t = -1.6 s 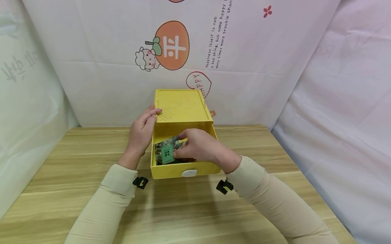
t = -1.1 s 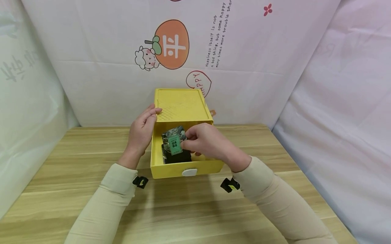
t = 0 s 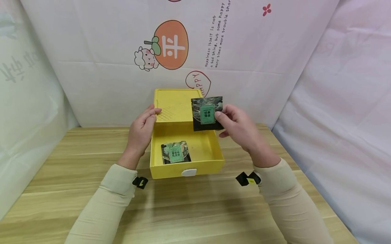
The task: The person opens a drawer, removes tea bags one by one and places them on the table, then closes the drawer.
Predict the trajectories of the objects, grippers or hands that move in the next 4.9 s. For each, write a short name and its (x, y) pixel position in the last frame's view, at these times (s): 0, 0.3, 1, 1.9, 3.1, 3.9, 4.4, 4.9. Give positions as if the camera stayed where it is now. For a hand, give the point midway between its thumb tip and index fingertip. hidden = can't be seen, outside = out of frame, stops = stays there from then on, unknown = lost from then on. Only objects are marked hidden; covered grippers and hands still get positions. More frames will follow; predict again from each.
green and black tea bag: (207, 114) (215, 109) (230, 108) (220, 125) (219, 138) (219, 139) stops
right hand: (219, 116) (226, 111) (238, 111) (228, 130) (223, 147) (225, 148) (227, 148) (226, 141)

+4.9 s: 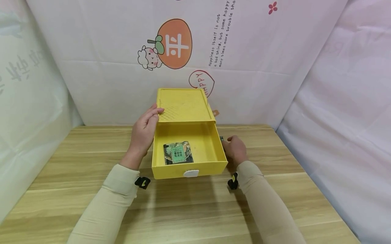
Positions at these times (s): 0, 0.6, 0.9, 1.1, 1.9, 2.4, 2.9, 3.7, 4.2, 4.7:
right hand: (230, 141) (233, 126) (234, 116) (232, 114) (195, 137) (189, 156) (189, 159) (188, 160) (184, 153) (184, 151)

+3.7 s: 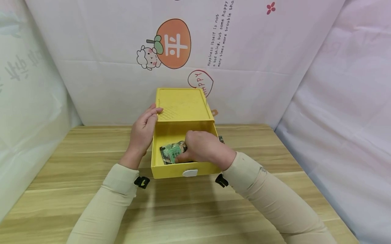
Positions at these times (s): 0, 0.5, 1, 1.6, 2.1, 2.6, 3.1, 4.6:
green and black tea bag: (175, 153) (173, 153) (174, 151) (181, 135) (201, 110) (224, 100) (233, 104) (235, 121)
right hand: (187, 159) (184, 152) (184, 150) (193, 136) (211, 110) (233, 100) (240, 106) (244, 123)

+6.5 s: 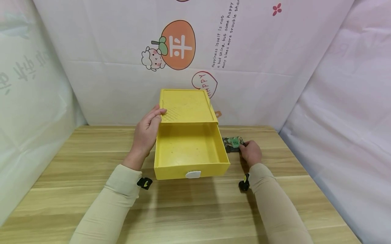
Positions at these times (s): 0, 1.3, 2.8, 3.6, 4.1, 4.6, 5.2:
right hand: (247, 145) (245, 129) (196, 180) (194, 177) (192, 175) (192, 172) (193, 167)

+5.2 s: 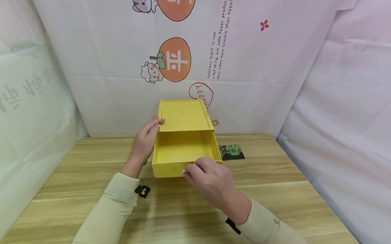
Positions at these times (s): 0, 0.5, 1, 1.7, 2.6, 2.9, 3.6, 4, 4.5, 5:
yellow drawer with white handle: (187, 157) (187, 156) (187, 155) (187, 152) (186, 150) (186, 148) (186, 145) (186, 142) stops
right hand: (190, 172) (190, 169) (190, 167) (190, 164) (190, 157) (190, 154) (189, 148) (188, 144) (188, 141) (187, 140)

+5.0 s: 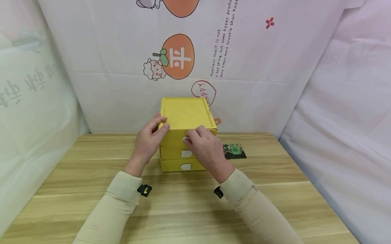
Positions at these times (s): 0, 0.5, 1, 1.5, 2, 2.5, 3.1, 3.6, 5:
yellow drawer with white handle: (187, 153) (187, 153) (187, 153) (187, 153) (188, 153) (187, 154) (187, 155) (188, 156) (189, 163)
right hand: (190, 139) (190, 138) (187, 149) (189, 152) (189, 152) (190, 152) (190, 155) (190, 159) (191, 170)

